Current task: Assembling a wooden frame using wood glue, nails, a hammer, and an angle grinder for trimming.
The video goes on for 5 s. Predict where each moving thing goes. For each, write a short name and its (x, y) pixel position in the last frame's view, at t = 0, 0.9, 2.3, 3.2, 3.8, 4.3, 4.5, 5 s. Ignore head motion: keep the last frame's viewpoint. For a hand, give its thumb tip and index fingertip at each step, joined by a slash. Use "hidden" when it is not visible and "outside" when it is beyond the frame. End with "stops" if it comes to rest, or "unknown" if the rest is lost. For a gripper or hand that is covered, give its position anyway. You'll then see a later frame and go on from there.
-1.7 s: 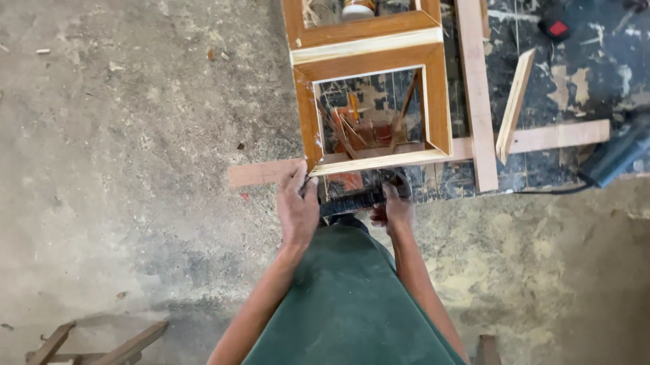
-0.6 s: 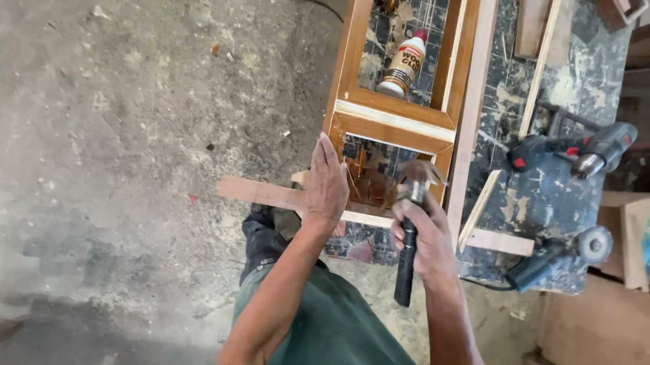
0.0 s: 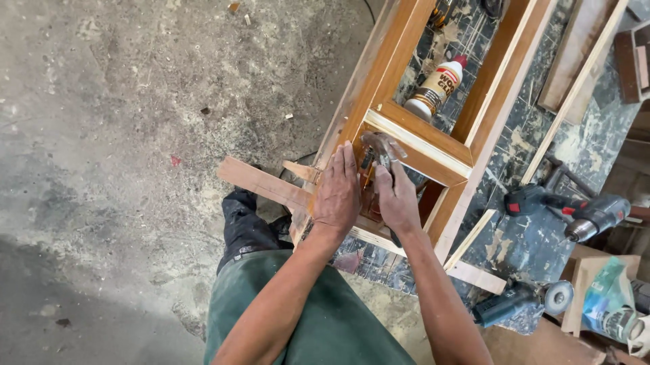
claw hammer with black handle: (387, 182) (388, 176) (370, 272) (366, 256) (367, 257) (377, 254) stops
left hand: (355, 175)/(345, 145) (353, 177)/(343, 141) (362, 161)/(354, 127) (357, 163)/(358, 124) (355, 164)/(356, 125) (341, 159)/(329, 132) (340, 159)/(327, 133) (349, 167)/(334, 136)
right hand: (384, 168)/(380, 161) (381, 164)/(381, 161) (379, 279)/(386, 271) (367, 253)/(381, 241) (367, 253)/(378, 239) (393, 159)/(381, 155) (380, 121)/(366, 119) (372, 131)/(362, 132)

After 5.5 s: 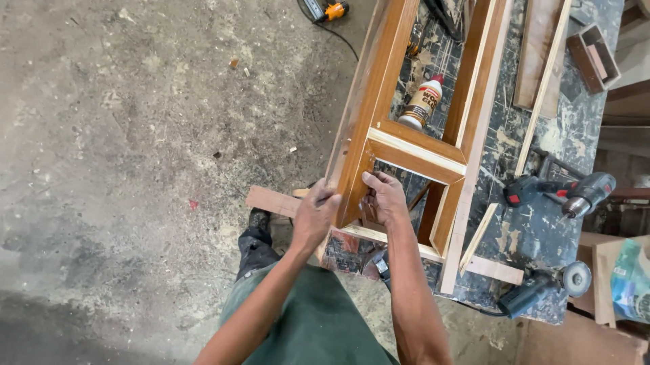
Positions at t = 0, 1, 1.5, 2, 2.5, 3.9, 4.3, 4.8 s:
mitered wooden trim piece: (354, 190) (372, 211) (353, 194) (311, 178) (317, 150) (275, 136) (251, 126) (212, 136)
left hand: (336, 198)/(322, 181) (357, 181)/(362, 190) (339, 165)/(342, 169) (289, 161)/(292, 159) (294, 141)/(295, 130) (249, 133)/(250, 128) (224, 122)/(230, 121) (186, 126)/(191, 125)
right hand: (366, 175)/(362, 173) (373, 204)/(361, 194) (375, 215)/(351, 210) (390, 247)/(377, 243) (382, 251)/(374, 245) (456, 231)/(454, 226) (454, 248)/(456, 245) (468, 232)/(468, 229)

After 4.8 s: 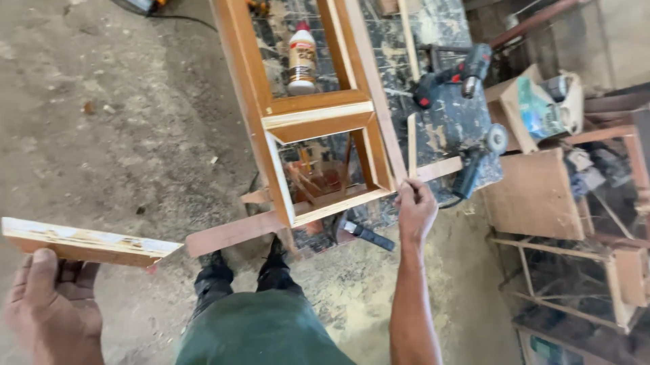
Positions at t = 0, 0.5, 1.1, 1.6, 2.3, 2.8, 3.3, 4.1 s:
mitered wooden trim piece: (91, 244) (124, 261) (205, 245) (170, 238) (156, 231) (168, 234) (173, 233) (176, 240)
small thin wooden stick: hidden hidden hidden (294, 138) (210, 200) (203, 204) (189, 212) (204, 215)
left hand: (47, 259)/(54, 252) (78, 275)/(89, 264) (175, 262)/(173, 255) (152, 262)/(149, 252) (146, 258)/(129, 247) (166, 256)/(146, 244) (173, 254)/(154, 244) (174, 260)/(158, 254)
right hand: (404, 184)/(403, 180) (305, 156)/(305, 153) (273, 146)/(267, 121) (302, 149)/(303, 152) (220, 209)/(219, 207) (208, 216)/(207, 218) (199, 228)/(199, 228) (210, 222)/(209, 225)

